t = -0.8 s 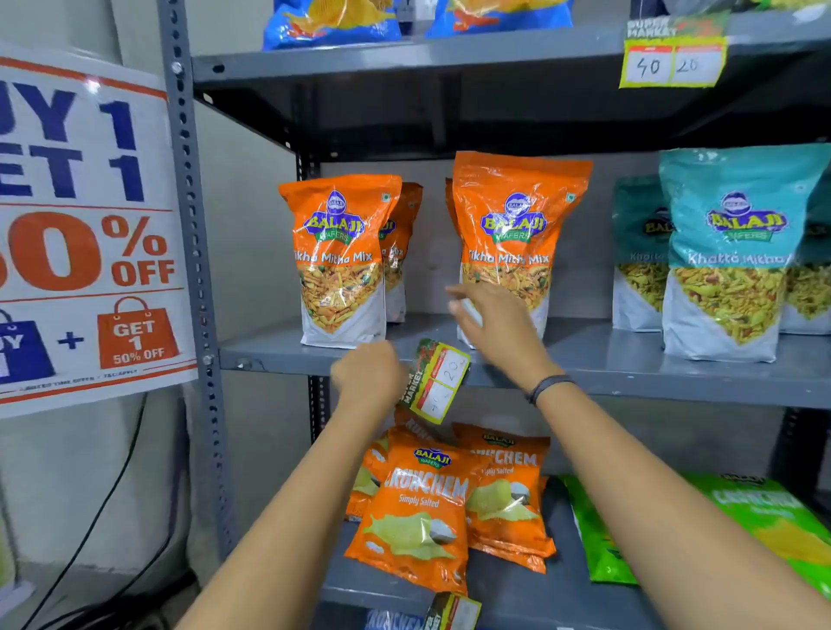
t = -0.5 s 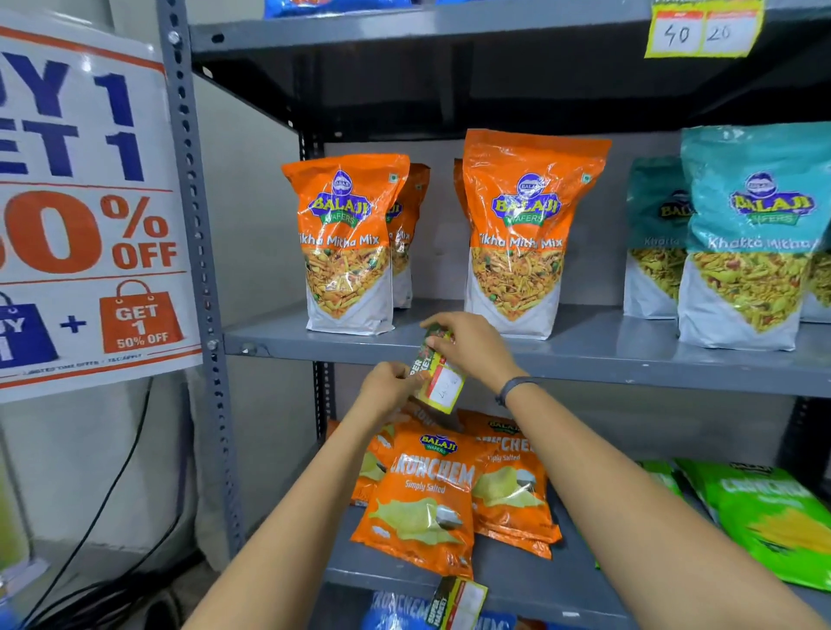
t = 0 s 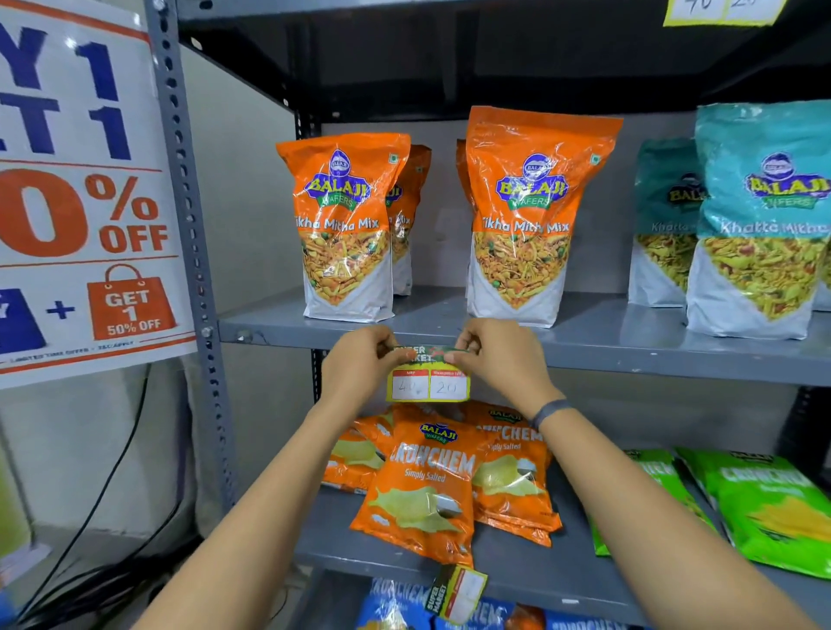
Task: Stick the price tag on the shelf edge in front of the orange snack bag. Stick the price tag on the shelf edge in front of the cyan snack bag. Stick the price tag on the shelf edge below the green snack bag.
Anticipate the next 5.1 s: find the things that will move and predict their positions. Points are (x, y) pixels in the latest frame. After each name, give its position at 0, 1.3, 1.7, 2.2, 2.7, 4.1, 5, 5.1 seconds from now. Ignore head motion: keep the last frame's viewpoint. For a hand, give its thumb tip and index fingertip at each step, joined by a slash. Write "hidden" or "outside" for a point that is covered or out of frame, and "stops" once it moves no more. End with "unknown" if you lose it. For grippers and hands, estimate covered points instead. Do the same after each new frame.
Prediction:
left hand: (414, 346)/(393, 358) (632, 383)/(608, 396) outside outside outside (804, 623)/(767, 604) outside outside
right hand: (442, 352)/(461, 354) (686, 329)/(686, 334) outside outside outside outside outside outside

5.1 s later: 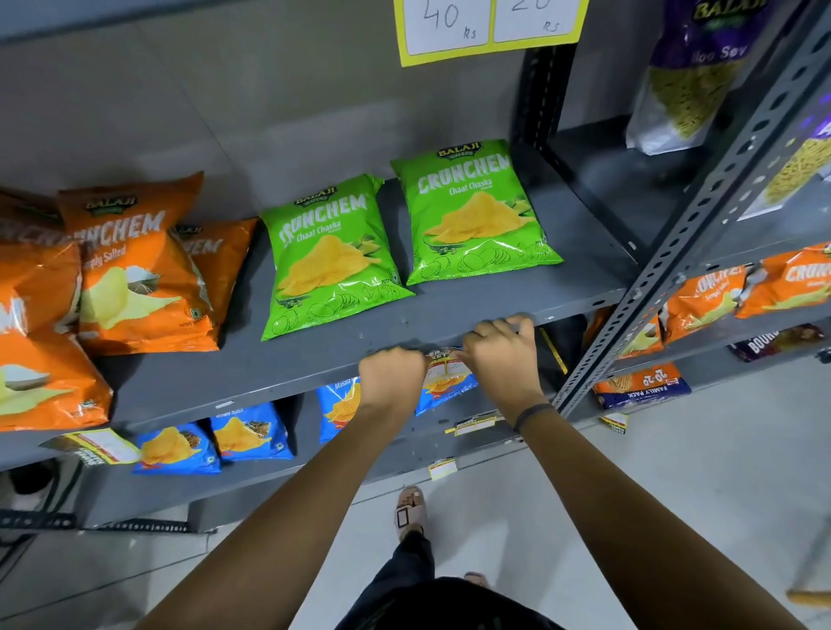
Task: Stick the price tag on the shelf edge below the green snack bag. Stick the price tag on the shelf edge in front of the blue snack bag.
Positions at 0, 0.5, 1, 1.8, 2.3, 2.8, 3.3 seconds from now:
yellow-bordered price tag: (444, 364) (447, 355) (458, 352) stops
yellow-bordered price tag: (93, 446) (93, 446) (93, 446) (80, 472) (59, 480) (44, 466) (35, 477)
left hand: (394, 371)/(402, 369) (429, 340)/(402, 353) (283, 429)/(285, 453) (97, 476)/(62, 500) (47, 469)/(32, 481) (28, 454)/(18, 472) (32, 447)/outside
right hand: (459, 364)/(482, 363) (456, 352)/(483, 351) (355, 364)/(361, 350) (51, 433)/(66, 423) (115, 488)/(110, 479) (104, 477)/(97, 472) (60, 452)/(75, 429)

